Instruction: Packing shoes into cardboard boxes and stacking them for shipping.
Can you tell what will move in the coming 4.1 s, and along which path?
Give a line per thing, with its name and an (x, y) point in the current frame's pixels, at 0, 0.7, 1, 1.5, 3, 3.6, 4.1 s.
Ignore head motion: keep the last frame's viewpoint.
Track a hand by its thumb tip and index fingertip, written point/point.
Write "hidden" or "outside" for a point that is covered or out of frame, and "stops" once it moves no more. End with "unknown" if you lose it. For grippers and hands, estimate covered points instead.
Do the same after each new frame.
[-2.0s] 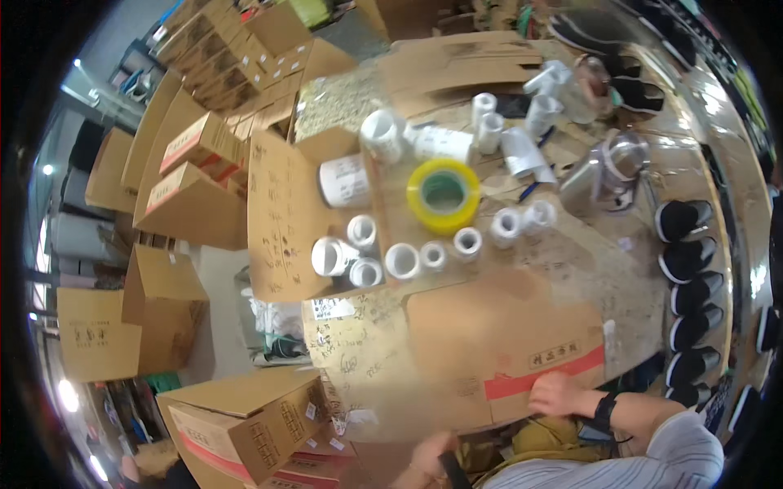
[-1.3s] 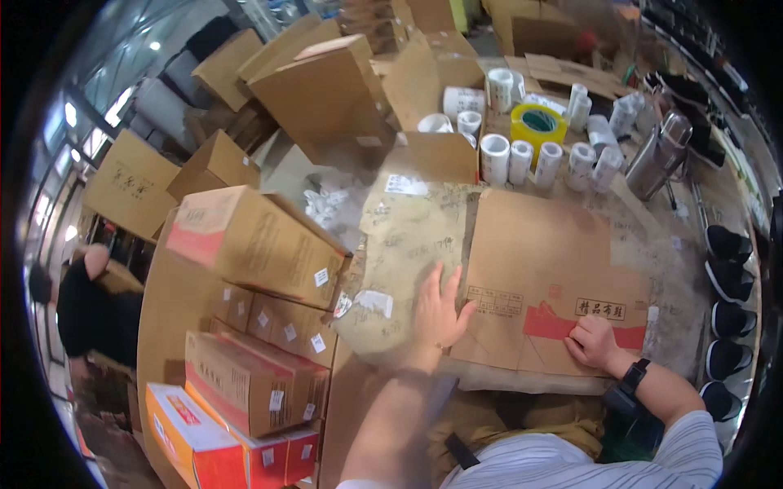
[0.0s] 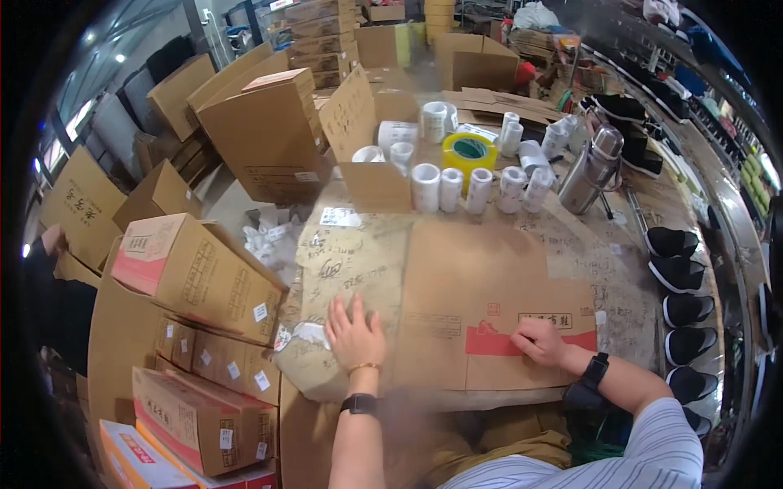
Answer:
white label roll: (426, 187) (426, 187) (426, 187) (435, 311) (450, 397) (478, 297) (458, 311)
small white sticker: hidden hidden hidden hidden hidden (253, 296) (192, 283)
left hand: (374, 317)/(355, 296) (377, 318)/(358, 296) (376, 317)/(356, 295) (378, 315)/(356, 296) (423, 399)/(412, 397) (261, 325)/(249, 306) (399, 313)/(388, 287)
right hand: (513, 338)/(518, 340) (460, 193)/(460, 174) (442, 197)/(438, 179) (456, 297)/(450, 294) (466, 413)/(465, 397) (495, 301)/(488, 296) (472, 320)/(471, 306)

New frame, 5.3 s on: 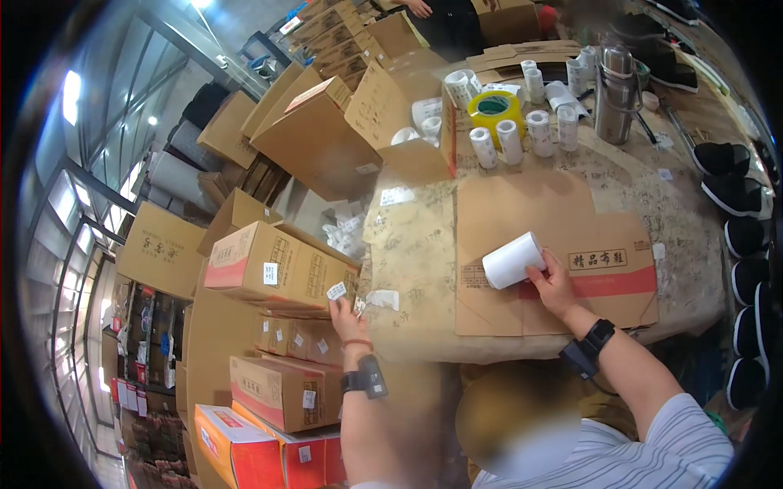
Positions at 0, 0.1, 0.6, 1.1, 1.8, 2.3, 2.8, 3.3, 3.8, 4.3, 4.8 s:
white label roll: (513, 259) (511, 261) (516, 258) (492, 238) (456, 148) stops
brown shoebox with red stripe: (553, 251) (553, 251) (553, 251) (553, 251) (553, 251) (548, 263) (544, 264) (533, 231) (532, 233) (544, 249) (533, 257)
black slip-on shoe: hidden hidden hidden hidden hidden hidden (754, 186) (754, 186) (754, 186) (754, 186) (736, 176)
left hand: (342, 295)/(339, 292) (339, 301)/(331, 297) (344, 286)/(311, 284) (420, 283)/(395, 266) (424, 284)/(400, 268) (455, 311)/(441, 283) (453, 323)/(423, 288) (430, 224)/(435, 205) (468, 252)/(438, 211) (464, 231)/(442, 198) (520, 271)/(503, 237)
right hand: (528, 266)/(527, 253) (525, 268)/(525, 255) (530, 265)/(531, 252) (507, 245)/(507, 234) (505, 190)/(498, 166) (613, 332)/(635, 282) (626, 316)/(622, 283) (570, 227)/(561, 210) (604, 180)/(611, 153) (607, 205)/(614, 181) (759, 205)/(757, 205)

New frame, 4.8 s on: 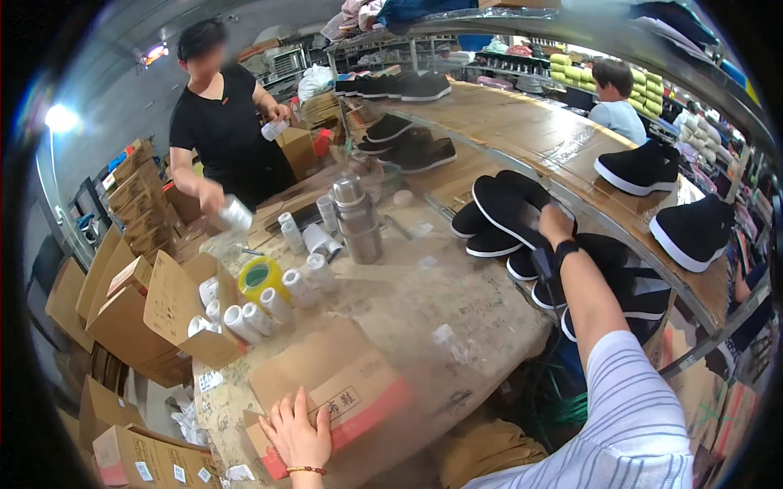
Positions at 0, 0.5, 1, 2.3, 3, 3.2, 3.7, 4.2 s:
brown shoebox with red stripe: (330, 397) (326, 393) (240, 417) (294, 397) (311, 393) (314, 398) (329, 482) hidden
black slip-on shoe: (509, 211) (454, 254) (303, 344) (303, 395) hidden hidden hidden hidden
black slip-on shoe: (533, 192) (427, 216) (429, 336) (334, 407) hidden hidden hidden hidden
left hand: (325, 412)/(298, 391) (307, 413)/(299, 389) (315, 413)/(290, 392) (276, 425)/(233, 419) (322, 450)/(284, 397) (339, 448)/(292, 404) outside unknown
right hand: (547, 214)/(546, 213) (502, 247)/(485, 239) (402, 392)/(379, 369) (352, 353)/(343, 343) (374, 382)/(343, 354) (380, 374)/(360, 334) (409, 418)/(379, 386) outside

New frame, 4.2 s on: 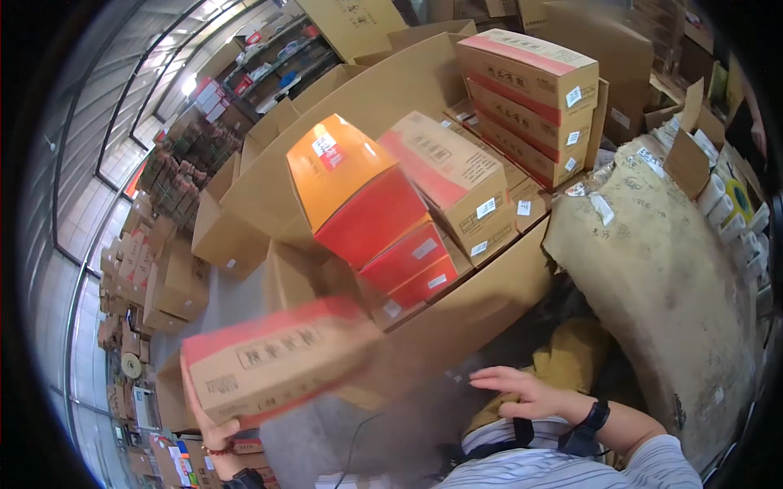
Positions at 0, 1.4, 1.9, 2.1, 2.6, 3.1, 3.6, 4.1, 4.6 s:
left hand: (238, 423)/(201, 360) (543, 378)/(543, 372) (648, 360)/(646, 363) (650, 349)/(649, 350) (646, 338)/(648, 342) (646, 341)/(644, 342) (648, 331)/(642, 337) (648, 346)/(649, 350) (639, 401)/(640, 409)
right hand: (499, 414)/(476, 384) (628, 413)/(624, 402) (597, 487)/(599, 479) outside outside outside unknown

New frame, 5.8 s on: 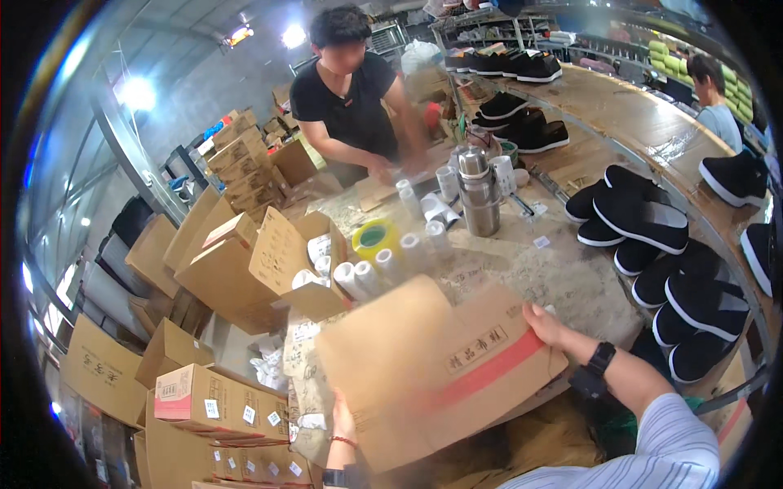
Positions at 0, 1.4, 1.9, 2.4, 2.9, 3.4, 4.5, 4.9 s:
stack of flattened shoeboxes: (434, 367) (430, 359) (467, 396) stops
brown shoebox with red stripe: (434, 361) (433, 343) (432, 346) (406, 333) (410, 325) (417, 343) (423, 329) (420, 324)
black slip-on shoe: (640, 220) (640, 220) (640, 220) (640, 220) (640, 220) (640, 220) (610, 182) (578, 326)
black slip-on shoe: (636, 186) (636, 186) (636, 186) (636, 186) (636, 186) (636, 186) (605, 228) (625, 264)
left hand: (335, 389)/(352, 385) (364, 406)/(356, 397) (366, 423)/(340, 399) (301, 366)/(314, 343) (366, 351)/(332, 317) (364, 361)/(333, 321) (396, 357)/(375, 331) (433, 384)/(423, 362)
right hand: (522, 309)/(522, 305) (533, 374)/(533, 336) (523, 372)/(530, 332) (501, 289)/(480, 244) (448, 280)/(443, 269) (447, 298)/(450, 262) (629, 180)/(618, 187) (589, 279)/(570, 268)

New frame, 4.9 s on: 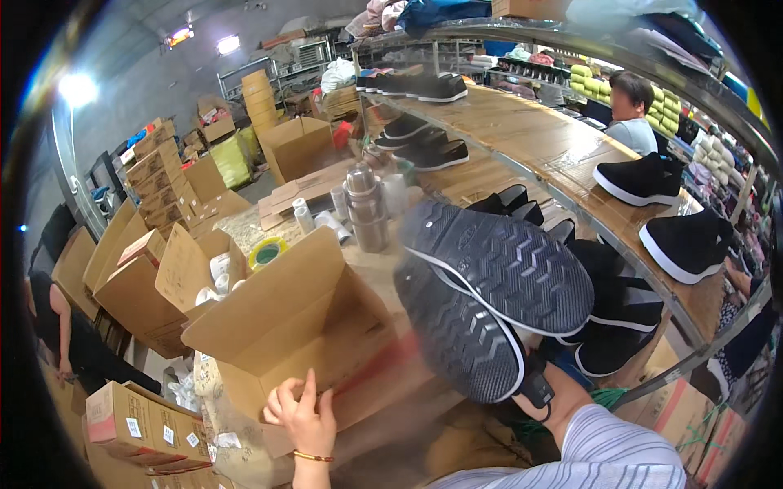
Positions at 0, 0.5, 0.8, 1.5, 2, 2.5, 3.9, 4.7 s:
brown shoebox with red stripe: (306, 336) (305, 342) (305, 342) (294, 332) (320, 352) (317, 350) (268, 429) hidden
black slip-on shoe: (459, 330) (319, 288) (340, 352) (293, 349) hidden hidden hidden hidden
black slip-on shoe: (502, 267) (453, 325) (434, 328) (324, 372) (350, 369) hidden hidden hidden
left hand: (326, 395)/(312, 374) (296, 362)/(279, 334) (289, 387)/(288, 370) (275, 379)/(227, 362) (252, 390)/(246, 376) (308, 405)/(285, 346) outside/(268, 485) unknown
right hand: (464, 284)/(445, 275) (448, 328)/(425, 322) (417, 332)/(396, 324) (340, 330)/(326, 316) (365, 294)/(363, 271) (381, 354)/(327, 315) (354, 472)/(304, 431) outside

